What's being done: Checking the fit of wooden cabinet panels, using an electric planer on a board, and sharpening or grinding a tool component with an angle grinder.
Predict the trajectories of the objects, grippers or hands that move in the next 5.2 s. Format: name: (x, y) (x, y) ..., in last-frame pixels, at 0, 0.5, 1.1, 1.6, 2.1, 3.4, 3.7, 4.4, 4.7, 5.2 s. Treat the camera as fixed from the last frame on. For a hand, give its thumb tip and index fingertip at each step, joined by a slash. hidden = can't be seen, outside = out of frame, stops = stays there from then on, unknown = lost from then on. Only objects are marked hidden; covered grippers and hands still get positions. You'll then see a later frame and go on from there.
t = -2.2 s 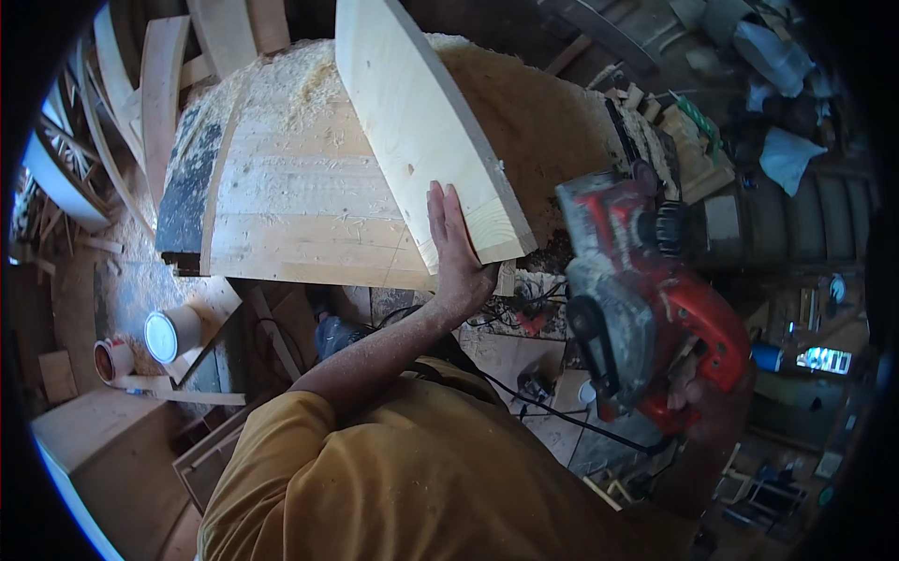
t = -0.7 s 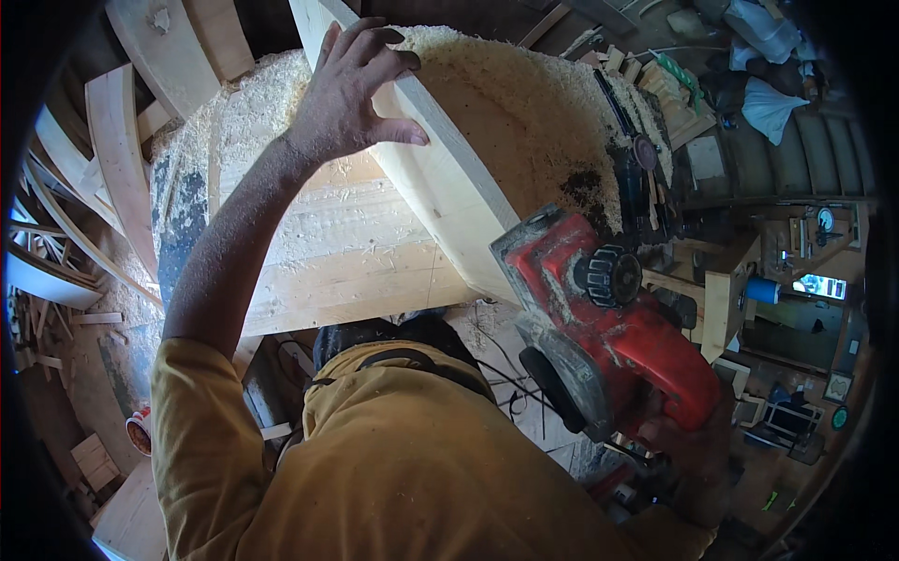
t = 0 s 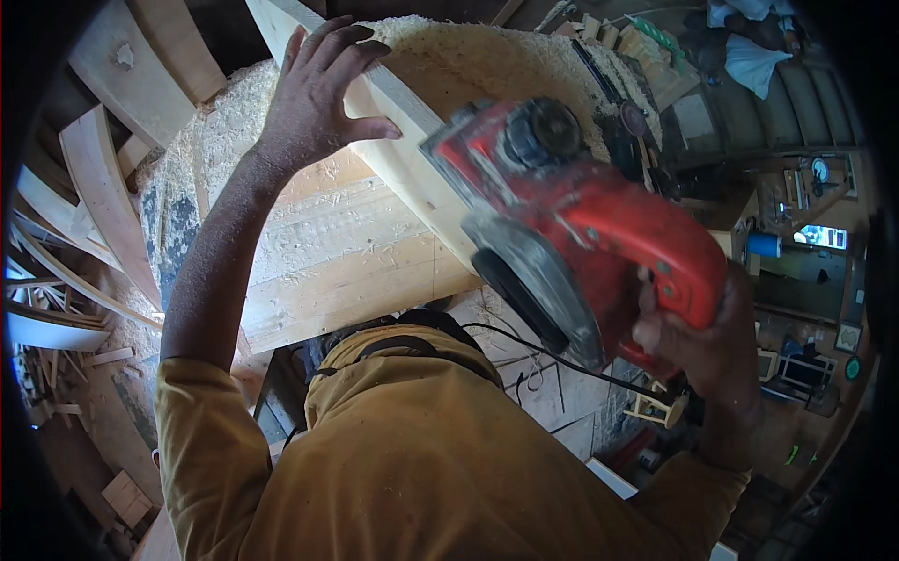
light wooden board: (405, 151) (414, 162) (388, 143) (366, 114) (332, 78) (384, 156) (380, 162) (391, 158) (391, 149) (365, 112)
red electric planer: (569, 231) (610, 323) (578, 271) (537, 185) (417, 67) (579, 277) (606, 347) (594, 313) (578, 289) (503, 178)
left hand: (395, 132)/(386, 47) (393, 134)/(384, 47) (349, 83)/(289, 2) (286, 29)/(270, 3) (299, 29)/(270, 2) outside outside outside outside outside
right hand: (641, 327)/(657, 291) (661, 418)/(677, 378) (645, 381)/(663, 330) (618, 302)/(637, 247) (485, 116)/(525, 81) (634, 380)/(667, 326) (644, 443)/(662, 405) (634, 422)/(656, 368) (628, 406)/(652, 342) (583, 299)/(608, 230)

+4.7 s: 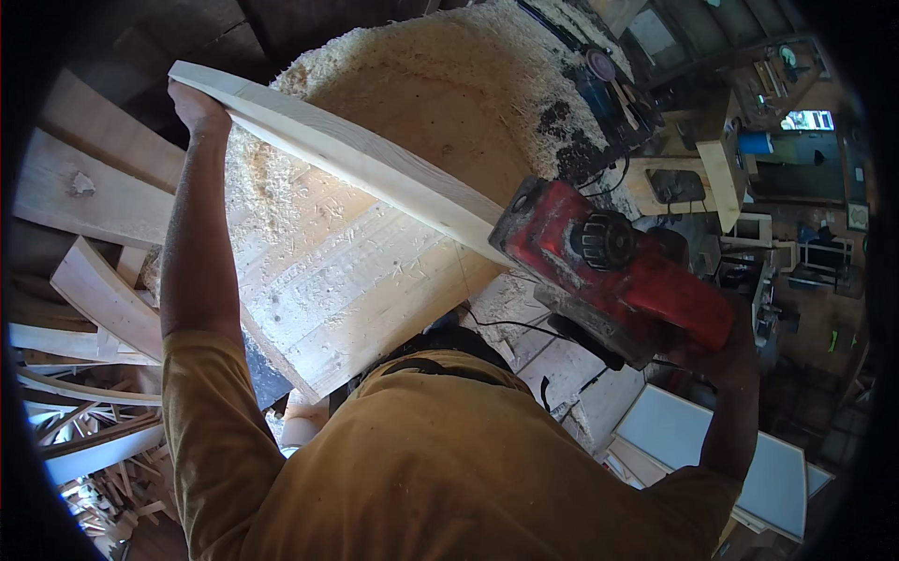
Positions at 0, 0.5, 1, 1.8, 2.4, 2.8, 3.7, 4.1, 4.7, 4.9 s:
light wooden board: (386, 171) (350, 148) (321, 141) (398, 184) (347, 229) (380, 252) (373, 541) (369, 534) (429, 469) (420, 437)
red electric planer: (604, 273) (545, 214) (433, 124) (169, 78) (577, 123) (593, 172) (493, 178) (515, 206) (526, 215) (526, 215)
left hand: (180, 73)/(198, 59) (179, 75)/(207, 58) (186, 73)/(226, 57) (204, 70)/(209, 63) (192, 191)/(219, 157) (334, 280)/(343, 271) (429, 543)/(400, 530) (429, 543)/(404, 530) (461, 512)/(441, 503) (479, 482)/(448, 467)
right hand: (666, 364)/(676, 305) (617, 312)/(626, 240) (460, 157)/(477, 95) (156, 61)/(179, 40) (651, 94)/(637, 79) (614, 155)/(607, 137) (482, 150)/(474, 132) (485, 141)/(490, 102) (446, 359)/(444, 349) (456, 326)/(456, 317)

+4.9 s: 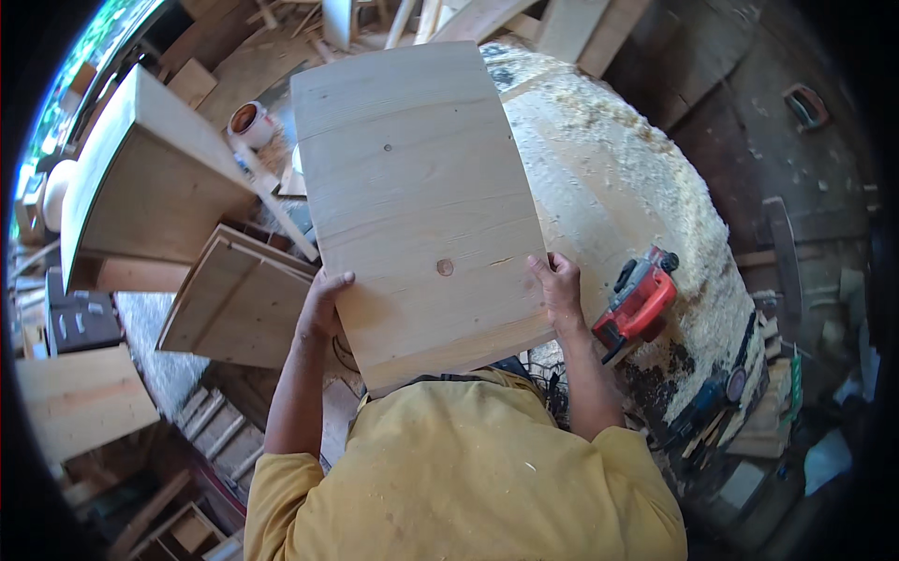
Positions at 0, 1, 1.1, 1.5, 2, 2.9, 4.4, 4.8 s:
light wooden board: (419, 210) (506, 214) (508, 220) (543, 180) (531, 144) (551, 160) stops
teal angle grinder: (707, 403) (707, 403) (707, 403) (707, 403) (707, 403) (707, 403) (711, 397) (670, 431)
left hand: (351, 270)/(362, 248) (488, 309)/(534, 263) (485, 318)/(525, 266) (479, 206)/(487, 188) (531, 65)/(501, 69) (537, 227)/(553, 201) (694, 556)/(716, 538) (613, 409)/(646, 399)
right hand: (531, 256)/(532, 263) (578, 259)/(576, 248) (575, 269)/(572, 258) (609, 274)/(612, 256) (642, 307)/(647, 314) (645, 322)/(650, 323) (683, 409)/(692, 415) (643, 439)/(651, 436)

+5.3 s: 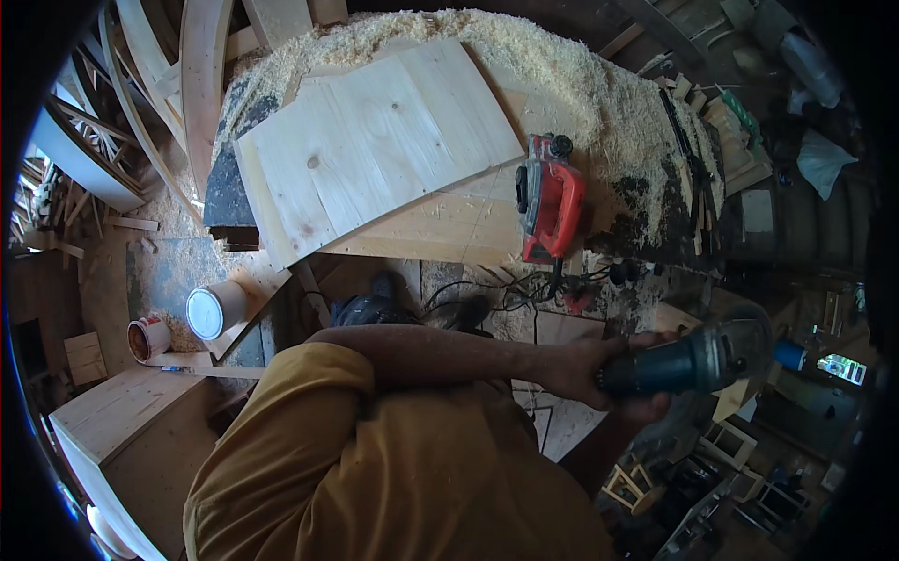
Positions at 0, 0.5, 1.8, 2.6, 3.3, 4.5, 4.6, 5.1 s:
red electric planer: (549, 201) (549, 201) (558, 269) (478, 303) (476, 295) (477, 285) (477, 283) (476, 276)
teal angle grinder: (685, 362) (665, 359) (669, 375) (636, 353) (608, 357) (528, 316) (523, 316) (509, 317)
left hand: (608, 405)/(625, 352) (591, 396)/(614, 348) (563, 255)/(552, 258) (467, 306)/(477, 305) (489, 296)/(495, 300) (462, 284)/(448, 281) stops
right hand: (671, 400)/(674, 334) (686, 350)/(665, 316) (687, 380)/(667, 349) (654, 353)/(635, 331) (622, 371)/(623, 347) (539, 377)/(563, 320) (534, 377)/(558, 319) (523, 379)/(548, 320)

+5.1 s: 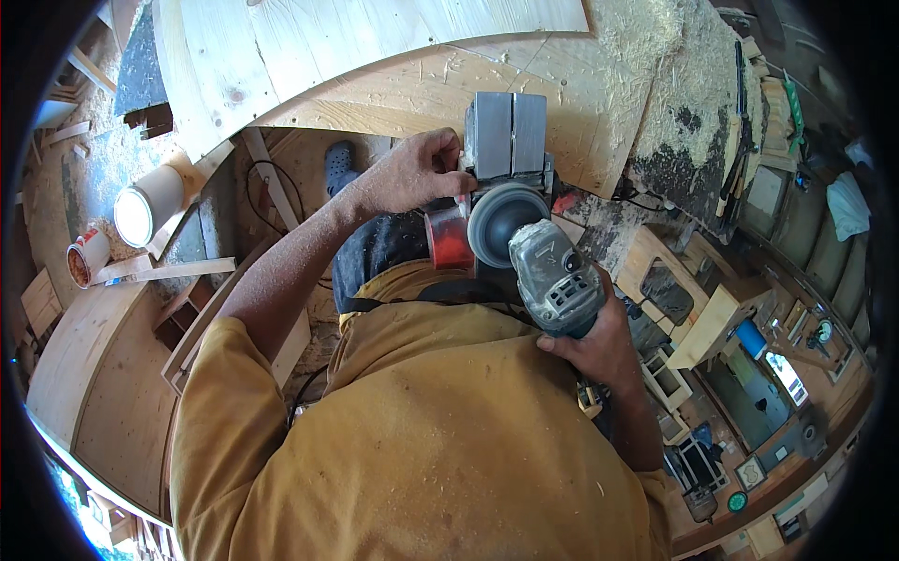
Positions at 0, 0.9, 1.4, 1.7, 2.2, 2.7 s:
teal angle grinder: (551, 273) (544, 273) (543, 273) (548, 273) (563, 272) (583, 269)
right hand: (537, 345)/(579, 263) (531, 344)/(578, 261) (529, 343)/(576, 261) (533, 341)/(579, 262) (541, 338)/(586, 265) (560, 331)/(599, 271)

